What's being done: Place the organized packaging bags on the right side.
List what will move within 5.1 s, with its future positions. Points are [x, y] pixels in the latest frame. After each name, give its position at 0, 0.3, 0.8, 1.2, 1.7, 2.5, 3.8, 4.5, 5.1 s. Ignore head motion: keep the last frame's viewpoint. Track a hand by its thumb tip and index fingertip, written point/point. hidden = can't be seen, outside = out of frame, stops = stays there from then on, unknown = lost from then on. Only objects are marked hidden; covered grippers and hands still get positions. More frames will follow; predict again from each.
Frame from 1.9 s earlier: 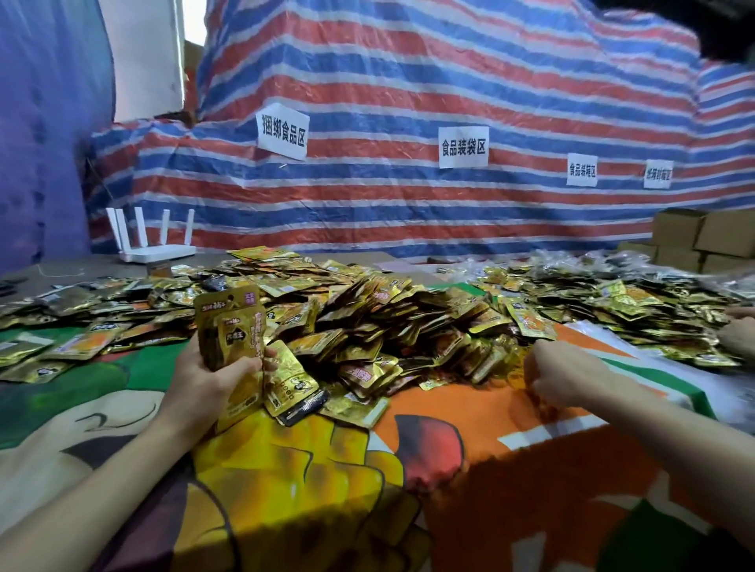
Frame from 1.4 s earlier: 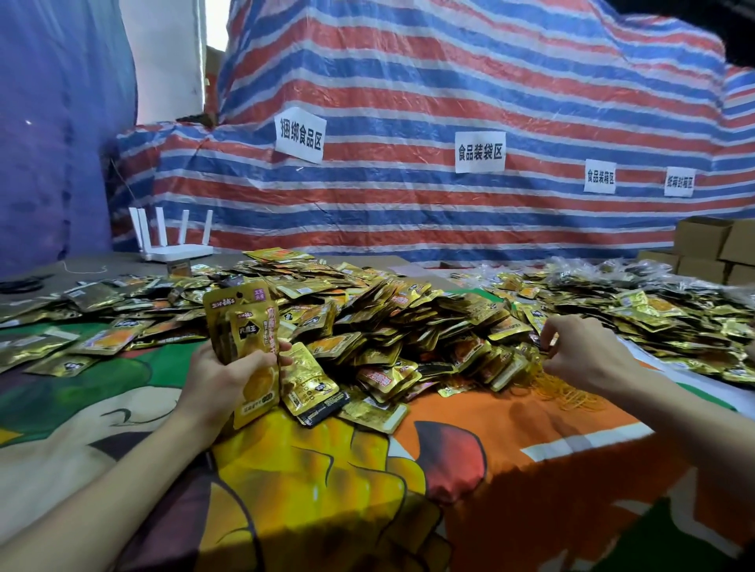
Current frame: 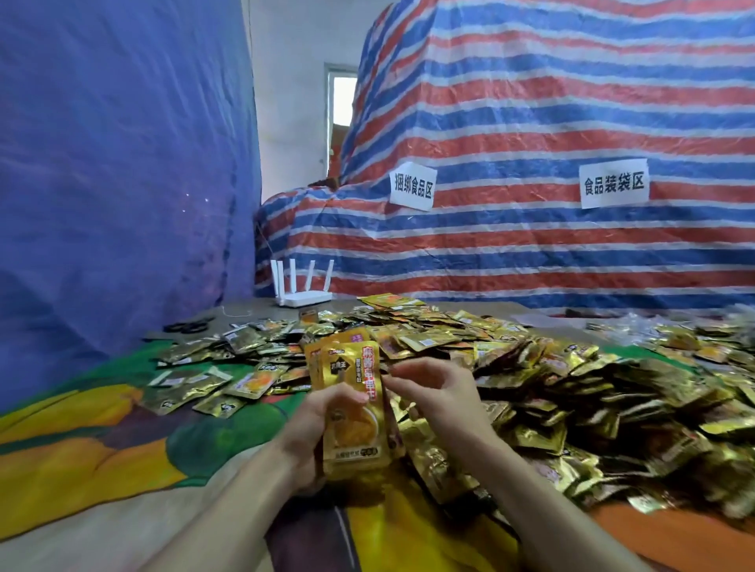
stack of gold snack packets: [350, 403] [357, 409] [351, 405] [358, 407] [322, 382] [358, 371] [370, 399] [441, 403] [453, 409]
left hand: [375, 409]/[383, 411] [381, 411]/[387, 405] [368, 403]/[381, 405] [370, 401]/[395, 391] [333, 359]/[343, 369] [374, 361]/[389, 371] [380, 371]/[407, 393] [376, 389]/[382, 393] [325, 384]/[327, 365]
right hand: [387, 382]/[386, 374] [393, 388]/[386, 380] [405, 399]/[405, 404] [435, 374]/[423, 359] [385, 411]/[390, 371] [357, 406]/[391, 345] [375, 414]/[378, 398] [455, 388]/[458, 383] [415, 353]/[415, 335]

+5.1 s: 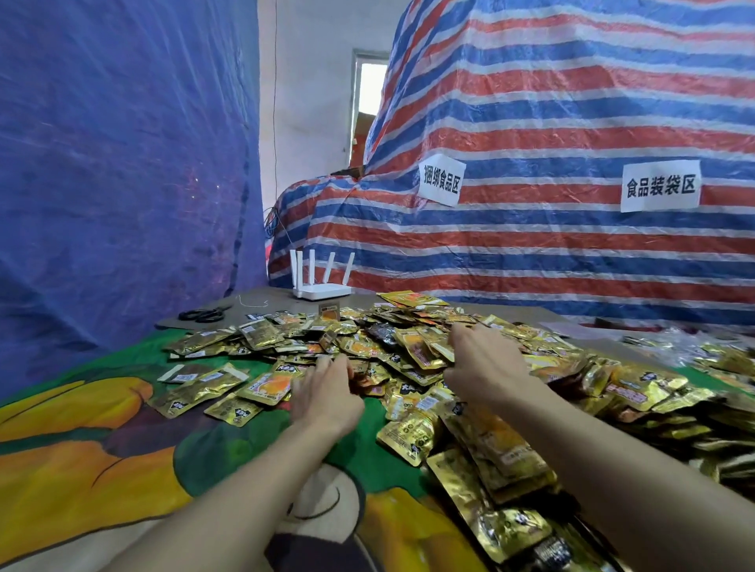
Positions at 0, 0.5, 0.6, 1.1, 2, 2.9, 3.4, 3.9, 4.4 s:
stack of gold snack packets: hidden [413, 345] [413, 343] [412, 330] [441, 405] [404, 420] [402, 420] [388, 441] [401, 432]
left hand: [351, 393]/[353, 371] [342, 389]/[340, 359] [338, 379]/[343, 366] [322, 339]/[331, 324] [300, 365]/[305, 369] [313, 364]/[352, 378] [406, 417]/[402, 384] [420, 446]/[403, 407] [422, 466]/[430, 434]
right hand: [456, 366]/[455, 346] [435, 360]/[430, 349] [428, 348]/[432, 351] [443, 313]/[439, 322] [478, 340]/[454, 350] [425, 382]/[419, 363] [428, 369]/[402, 371] [421, 364]/[393, 379] [419, 377]/[401, 385]

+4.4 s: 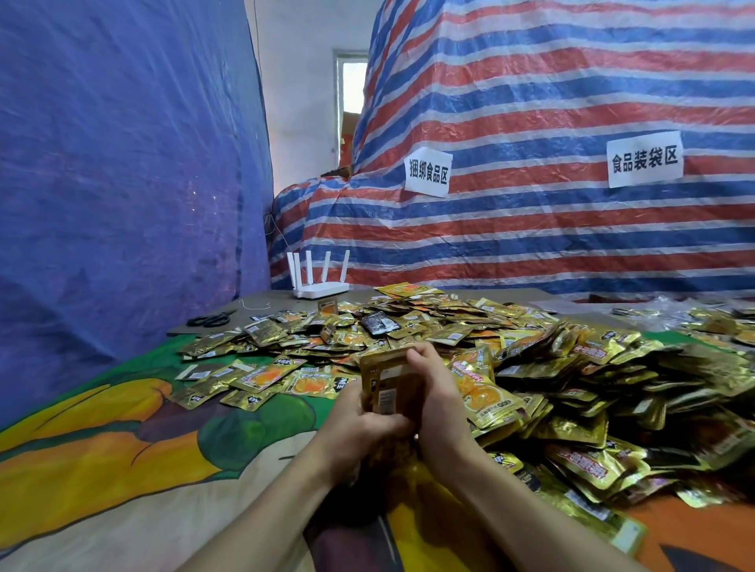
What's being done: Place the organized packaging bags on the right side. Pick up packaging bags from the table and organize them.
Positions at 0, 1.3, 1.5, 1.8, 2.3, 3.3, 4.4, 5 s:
stack of gold snack packets: [392, 399] [435, 412] [432, 413] [431, 414] [431, 414] [382, 415] [365, 401] [338, 369]
left hand: [412, 425]/[418, 398] [464, 420]/[467, 401] [463, 420]/[466, 407] [461, 419]/[463, 409] [459, 419]/[462, 409] [409, 410]/[431, 389] [380, 375]/[405, 355] [351, 342]/[360, 340]
right hand: [405, 349]/[390, 359] outside outside outside outside [425, 371]/[428, 361] [478, 346]/[476, 344] [379, 415]/[390, 346]

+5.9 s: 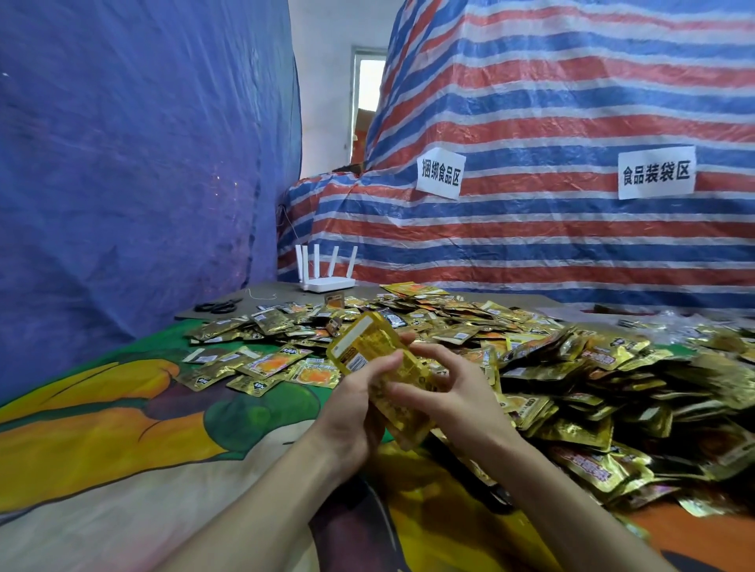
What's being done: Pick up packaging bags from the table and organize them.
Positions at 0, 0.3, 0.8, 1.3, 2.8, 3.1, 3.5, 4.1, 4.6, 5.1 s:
stack of gold snack packets: [387, 375] [435, 357] [490, 371] hidden [504, 380] stops
stack of gold snack packets: hidden hidden hidden [378, 356] [342, 333] [379, 328] [413, 358] [379, 388] [385, 371] [389, 394]
left hand: [404, 352]/[421, 343] [420, 363]/[418, 351] [416, 389]/[411, 373] [320, 376]/[328, 357] [271, 367]/[287, 346] [266, 345]/[265, 330] [346, 361]/[333, 358] [352, 382]/[353, 382] [401, 356]/[383, 361] [426, 424]/[407, 365]
right hand: [385, 386]/[398, 342] [419, 363]/[439, 322] [483, 368]/[511, 349] [386, 362]/[408, 330] [362, 353]/[366, 331] [385, 345]/[378, 322] [410, 371]/[409, 338] [402, 384]/[395, 361] [387, 365]/[382, 361] [412, 349]/[397, 366]

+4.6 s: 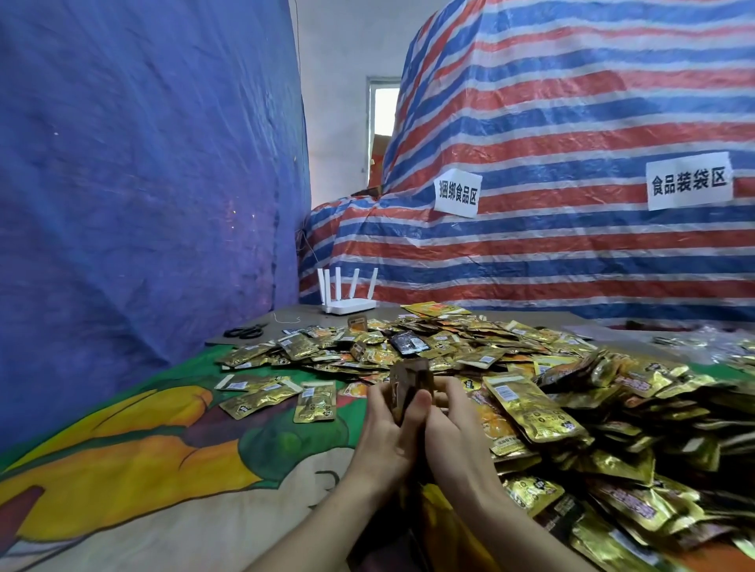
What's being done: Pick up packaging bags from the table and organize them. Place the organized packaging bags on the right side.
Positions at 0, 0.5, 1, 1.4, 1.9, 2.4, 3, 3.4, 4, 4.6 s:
stack of gold snack packets: [412, 401] [417, 424] [455, 427] [459, 456] [453, 454] [393, 408] [388, 412] [401, 425] [352, 391] [399, 388]
left hand: [428, 386]/[409, 389] [455, 455]/[433, 393] [479, 437]/[471, 427] [492, 477]/[488, 444] [483, 477]/[488, 442] [420, 414]/[431, 396] [407, 403]/[419, 385] [424, 422]/[443, 406] [359, 374]/[384, 365] [413, 375]/[437, 371]
right hand: [413, 394]/[408, 389] [438, 378]/[423, 395] [472, 410]/[474, 427] outside outside [533, 431]/[525, 440] [438, 402]/[434, 411] [482, 389]/[472, 392] [404, 419]/[420, 370] [394, 430]/[410, 370]

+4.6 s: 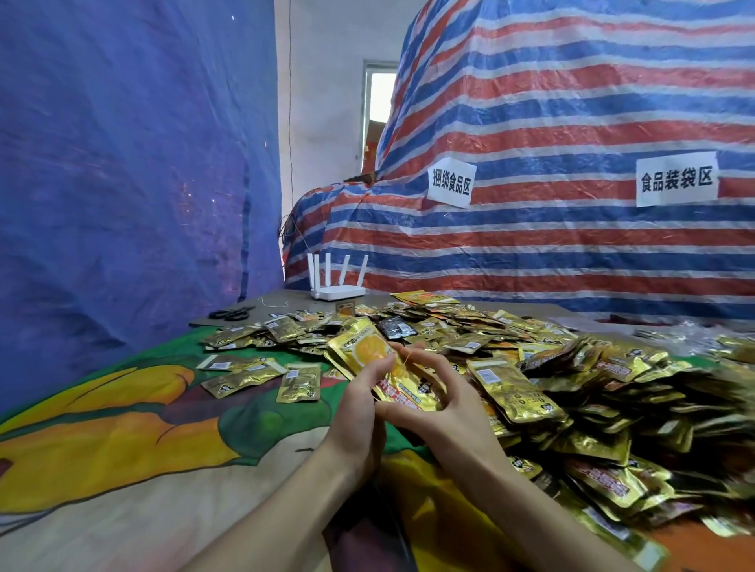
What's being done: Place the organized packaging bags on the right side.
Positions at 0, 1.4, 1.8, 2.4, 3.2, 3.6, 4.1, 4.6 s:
stack of gold snack packets: [383, 368] [523, 370] [530, 378] stops
stack of gold snack packets: hidden hidden hidden hidden [372, 358] [358, 384] [368, 387] [380, 383]
left hand: [398, 354]/[422, 352] [413, 388]/[412, 391] [334, 361]/[291, 349] [327, 384]/[282, 369] [292, 368]/[295, 365] [309, 379]/[313, 394] [308, 353]/[297, 352] [316, 358]/[314, 354]
right hand: [376, 408]/[394, 349] [524, 363]/[537, 357] [406, 346]/[417, 329] [359, 374]/[381, 368] [392, 341]/[396, 318] [387, 372]/[387, 354] [368, 387]/[380, 372] [395, 379]/[389, 370]

